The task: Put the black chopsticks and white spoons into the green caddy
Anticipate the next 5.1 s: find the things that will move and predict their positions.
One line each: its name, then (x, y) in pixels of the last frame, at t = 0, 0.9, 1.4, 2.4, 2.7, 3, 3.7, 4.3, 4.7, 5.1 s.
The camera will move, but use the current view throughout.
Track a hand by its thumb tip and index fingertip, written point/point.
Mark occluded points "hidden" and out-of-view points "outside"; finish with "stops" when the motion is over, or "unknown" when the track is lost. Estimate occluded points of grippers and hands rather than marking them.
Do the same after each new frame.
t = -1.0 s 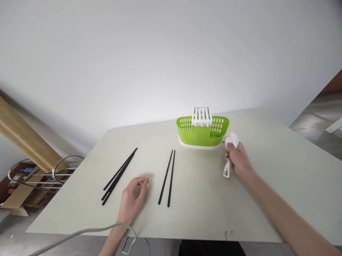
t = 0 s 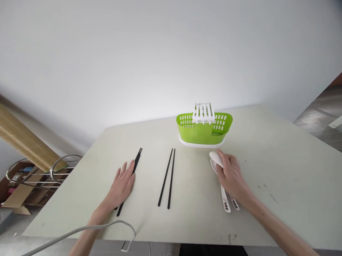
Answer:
pair of black chopsticks: (169, 178) (169, 178) (169, 178) (169, 178) (169, 178) (169, 178) (169, 178) (176, 176) (181, 177) (180, 176)
pair of black chopsticks: (134, 166) (160, 181) stops
pair of black chopsticks: (135, 170) (161, 188) stops
left hand: (134, 176)/(136, 162) (155, 160)/(155, 152) (159, 153)/(161, 144) (166, 157)/(164, 144) (165, 156)/(164, 144) (164, 156)/(164, 145) (162, 155)/(165, 146) (163, 155)/(166, 148) (164, 156)/(166, 149) (160, 152)/(162, 151)
right hand: (218, 165)/(216, 152) (236, 168)/(234, 158) (250, 176)/(246, 176) (249, 178)/(246, 181) (249, 177)/(245, 181) (249, 178)/(244, 180) (178, 191)/(168, 190) (177, 191)/(175, 194) (186, 189)/(186, 192) (189, 188)/(188, 191)

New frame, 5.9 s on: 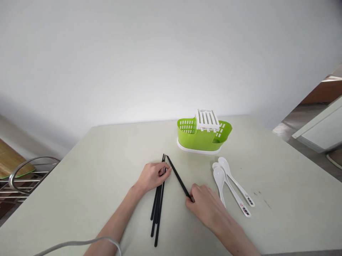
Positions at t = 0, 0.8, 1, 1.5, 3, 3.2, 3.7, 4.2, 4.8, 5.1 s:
pair of black chopsticks: (182, 184) (182, 185) (181, 184) (171, 178) (179, 205) (179, 206) (203, 112) (189, 110) (179, 121) (180, 120)
left hand: (169, 169)/(168, 172) (170, 168)/(168, 172) (171, 167)/(168, 172) (167, 157)/(167, 171) (183, 191)/(182, 206) (183, 194)/(181, 208) (152, 150)/(156, 153) (157, 151)/(159, 156) (159, 153)/(161, 157) (160, 153)/(162, 158)
right hand: (192, 198)/(192, 201) (190, 197)/(190, 202) (189, 196)/(189, 199) (179, 191)/(179, 193) (173, 170)/(182, 180) (172, 171)/(183, 179) (210, 92)/(222, 108) (187, 94)/(190, 98) (175, 107)/(179, 111) (176, 107)/(180, 110)

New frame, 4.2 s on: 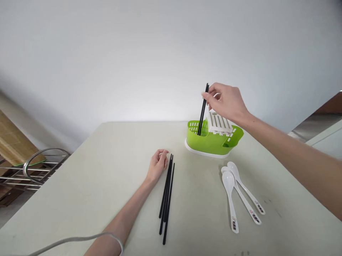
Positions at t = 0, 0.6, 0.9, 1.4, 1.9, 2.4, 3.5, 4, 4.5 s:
pair of black chopsticks: (203, 112) (190, 121) stops
left hand: (167, 150)/(168, 155) (169, 152)/(170, 156) (170, 152)/(171, 157) (171, 152)/(172, 158) (171, 152)/(172, 157) (170, 151)/(172, 156) (173, 160)/(174, 152) (170, 162)/(172, 150) (169, 165)/(169, 151)
right hand: (203, 96)/(205, 100) (187, 108)/(191, 111) (188, 108)/(191, 111) (190, 109)/(191, 108) (192, 143)/(194, 143) (191, 147)/(192, 144) (183, 180)/(179, 178) stops

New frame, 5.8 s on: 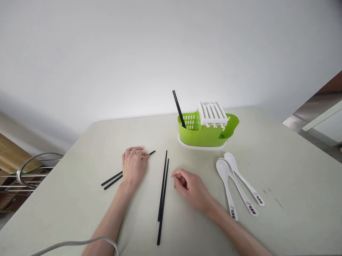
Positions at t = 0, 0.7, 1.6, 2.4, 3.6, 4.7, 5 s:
pair of black chopsticks: (126, 172) (135, 155) (153, 163) (157, 163) (162, 154) stops
left hand: (147, 155)/(148, 158) (146, 147)/(146, 146) (131, 149)/(129, 161) (138, 149)/(139, 154) (154, 146)/(160, 150) (151, 145)/(157, 147) (146, 143)/(150, 146)
right hand: (176, 180)/(172, 180) (176, 180)/(171, 180) (177, 172)/(177, 180) (180, 171)/(174, 176) (188, 164)/(183, 167) (188, 162)/(187, 173) (189, 161)/(188, 172)

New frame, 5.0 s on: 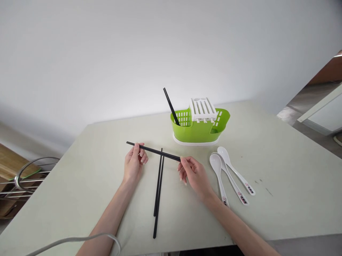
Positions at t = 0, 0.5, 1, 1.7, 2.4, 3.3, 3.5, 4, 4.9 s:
pair of black chopsticks: (154, 151) (139, 136) (154, 105) (172, 112) stops
pair of black chopsticks: (159, 191) (159, 191) (159, 191) (159, 191) (159, 191) (148, 168) (146, 166) (148, 150) (156, 150)
left hand: (140, 143)/(144, 145) (121, 128)/(126, 134) (138, 92)/(145, 103) (166, 101)/(166, 110) (165, 137)/(158, 139) (147, 169)/(146, 175) (145, 166)/(146, 171) (140, 140)/(143, 142) (150, 147)/(152, 144)
right hand: (181, 157)/(181, 168) (177, 160)/(176, 166) (174, 162)/(174, 168) (173, 164)/(172, 170) (172, 165)/(172, 171) (172, 166)/(171, 173) (172, 167)/(172, 173) (169, 169)/(167, 173) (171, 167)/(176, 179)

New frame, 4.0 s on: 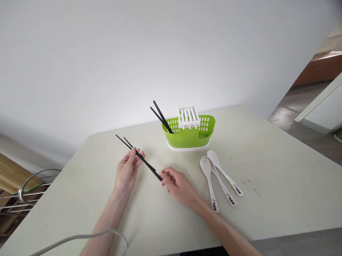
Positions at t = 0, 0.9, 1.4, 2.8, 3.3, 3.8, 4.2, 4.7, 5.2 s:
pair of black chopsticks: (141, 158) (149, 157) (149, 157) (150, 160) (150, 161) (150, 160) (149, 159) (139, 158) (131, 113)
left hand: (135, 149)/(138, 150) (146, 155)/(148, 152) (147, 155)/(148, 152) (147, 156)/(147, 150) (148, 157)/(149, 151) (149, 157)/(149, 153) (147, 154)/(148, 152) (132, 147)/(136, 152) (122, 102)/(127, 110)
right hand: (161, 174)/(160, 178) (164, 173)/(169, 184) (163, 174)/(171, 185) (160, 180)/(165, 187) (160, 182)/(165, 191) (159, 183)/(166, 192) (163, 177)/(169, 189) (161, 177)/(166, 189) (160, 182)/(163, 189)

